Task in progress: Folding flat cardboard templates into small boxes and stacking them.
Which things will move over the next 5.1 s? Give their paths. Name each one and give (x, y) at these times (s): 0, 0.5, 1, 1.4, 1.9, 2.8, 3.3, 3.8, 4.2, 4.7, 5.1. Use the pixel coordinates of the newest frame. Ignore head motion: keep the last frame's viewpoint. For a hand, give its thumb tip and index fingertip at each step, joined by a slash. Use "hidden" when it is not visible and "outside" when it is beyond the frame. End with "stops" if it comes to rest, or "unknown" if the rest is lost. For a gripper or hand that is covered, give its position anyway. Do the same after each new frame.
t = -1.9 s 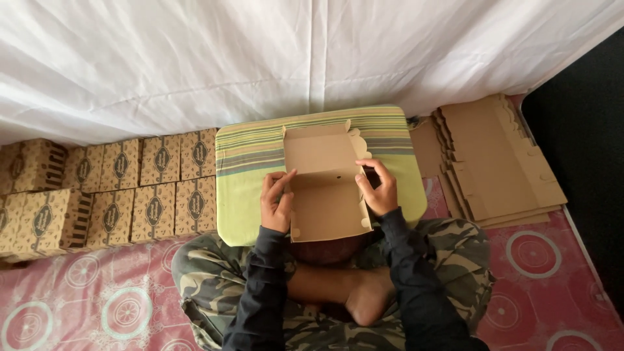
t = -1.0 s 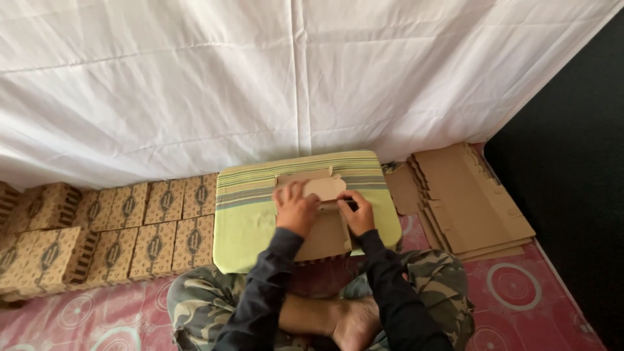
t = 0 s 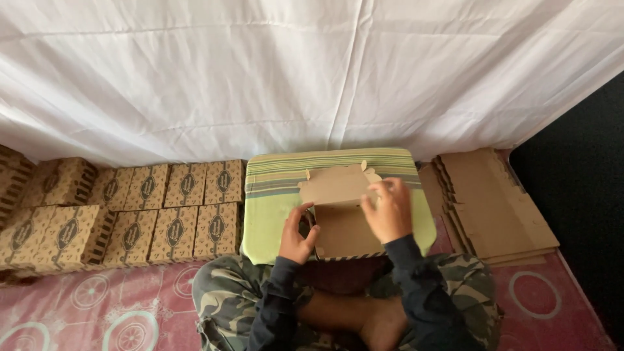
left hand: (318, 225)/(312, 201) (307, 217)/(298, 200) (311, 216)/(302, 202) (315, 217)/(304, 205) (310, 217)/(305, 206) (313, 217)/(309, 207) (311, 216)/(308, 210) (303, 218)/(302, 214) (319, 248)/(307, 248) (311, 245)/(306, 248) (310, 212)/(296, 211)
right hand: (365, 197)/(371, 191) (325, 212)/(323, 209) (322, 214)/(319, 210) (322, 213)/(319, 209) (317, 219)/(315, 213) (320, 218)/(317, 212) (328, 242)/(328, 242) (320, 242)/(321, 240) (322, 244)/(321, 231) (325, 240)/(324, 228) (383, 213)/(386, 207)

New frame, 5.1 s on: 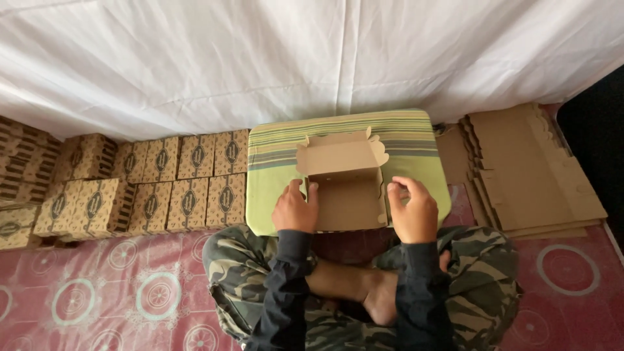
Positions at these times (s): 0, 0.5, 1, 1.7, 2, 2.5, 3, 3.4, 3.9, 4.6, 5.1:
left hand: (314, 187)/(301, 186) (332, 183)/(317, 173) (374, 181)/(374, 177) (376, 185)/(376, 181) (377, 186)/(378, 181) (376, 188)/(376, 182) (379, 190)/(380, 182) (373, 192)/(379, 181) (390, 213)/(386, 202) (298, 163)/(284, 163) (303, 163)/(295, 146)
right hand: (391, 187)/(395, 181) (385, 186)/(386, 176) (387, 183)/(391, 172) (386, 182)/(389, 173) (382, 182)/(385, 173) (381, 182)/(383, 179) (380, 184)/(383, 181) (388, 182)/(380, 179) (394, 180)/(388, 180) (390, 181)/(386, 179) (390, 177)/(390, 168)

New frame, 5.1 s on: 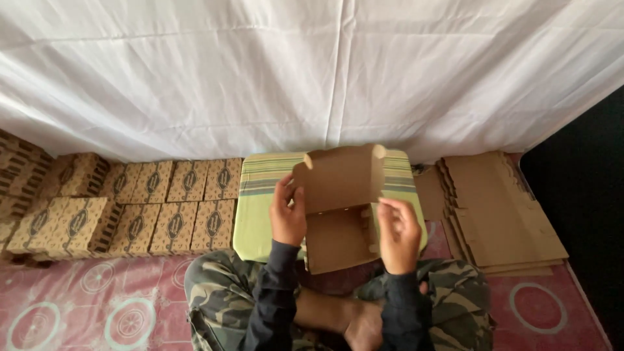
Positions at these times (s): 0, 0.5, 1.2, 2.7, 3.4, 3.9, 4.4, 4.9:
printed brown cardboard box: (338, 210) (367, 230) (357, 260) (383, 270) (380, 271) (395, 289) (344, 287) (345, 267)
left hand: (300, 191)/(293, 175) (326, 220)/(329, 197) (326, 235)/(335, 235) (358, 254)/(364, 249) (363, 259)/(366, 242) (353, 255)/(356, 236) (277, 229)/(272, 217) (281, 225)/(275, 211)
right hand: (379, 207)/(380, 199) (352, 208)/(358, 196) (350, 232)/(355, 224) (358, 248)/(367, 237) (369, 240)/(373, 235) (364, 249)/(360, 240) (427, 261)/(436, 257) (401, 243)/(402, 239)

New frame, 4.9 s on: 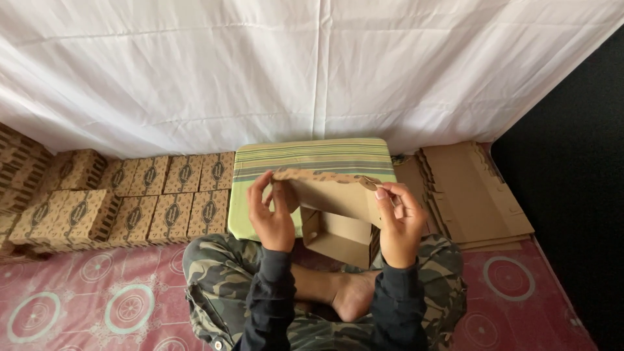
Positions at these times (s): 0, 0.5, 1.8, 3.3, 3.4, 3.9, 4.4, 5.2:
printed brown cardboard box: (331, 214) (333, 208) (326, 214) (314, 214) (315, 216) (325, 222) (328, 171) (326, 168)
left hand: (277, 184)/(271, 172) (324, 189)/(329, 189) (321, 192)/(325, 184) (333, 199)/(343, 188) (339, 204)/(345, 189) (283, 198)/(279, 180) (291, 154)/(292, 141) (299, 188)/(304, 176)
right hand: (377, 189)/(378, 187) (348, 194)/(348, 194) (341, 193)/(340, 193) (340, 189)/(346, 186) (348, 188)/(350, 186) (367, 187)/(373, 184) (366, 146)/(364, 131) (360, 181)/(356, 170)

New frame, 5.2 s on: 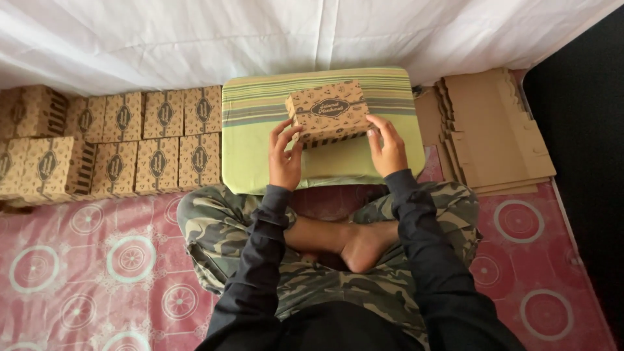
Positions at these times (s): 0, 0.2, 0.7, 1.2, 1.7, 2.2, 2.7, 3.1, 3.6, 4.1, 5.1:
printed brown cardboard box: (330, 114) (329, 113) (329, 114) (330, 116) (306, 134) (187, 136) (119, 139) (113, 107) (106, 108) (114, 137) (95, 116)
left hand: (298, 141)/(302, 126) (297, 141)/(304, 127) (307, 144)/(303, 133) (303, 140)/(298, 132) (288, 173)/(271, 154) (186, 180)/(173, 177) (119, 159)/(115, 173) (105, 141)/(113, 168) (133, 113)/(107, 82) (110, 141)/(108, 159) (103, 129)/(101, 142)
right hand: (371, 130)/(366, 116) (371, 130)/(367, 116) (363, 134)/(365, 114) (367, 133)/(370, 121) (348, 137)/(345, 126) (328, 136)/(328, 120) (309, 145)/(311, 138) stops

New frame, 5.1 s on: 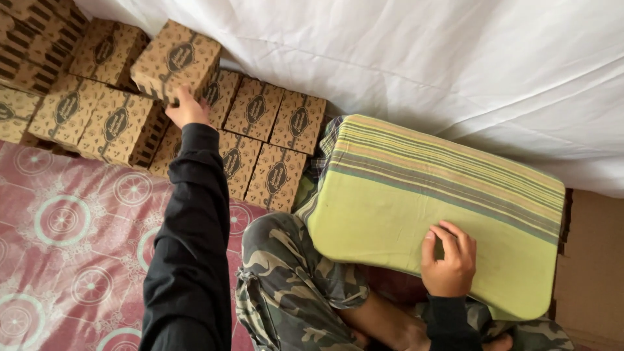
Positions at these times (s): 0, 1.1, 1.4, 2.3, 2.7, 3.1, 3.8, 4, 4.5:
printed brown cardboard box: (177, 61) (159, 71) (165, 66) stops
flat cardboard box template: (595, 263) (595, 263) (595, 263) (595, 263) (595, 263) (612, 270) outside outside outside
left hand: (185, 88)/(175, 96) (206, 97)/(186, 79) (239, 99)/(225, 79) (392, 219)/(390, 189) (391, 217)/(387, 190) (392, 215)/(387, 190) stops
right hand: (432, 236)/(432, 229) (431, 236)/(432, 229) (434, 237)/(436, 229) (567, 264)/(570, 256) (547, 282)/(563, 279) (551, 281)/(564, 281) outside outside outside

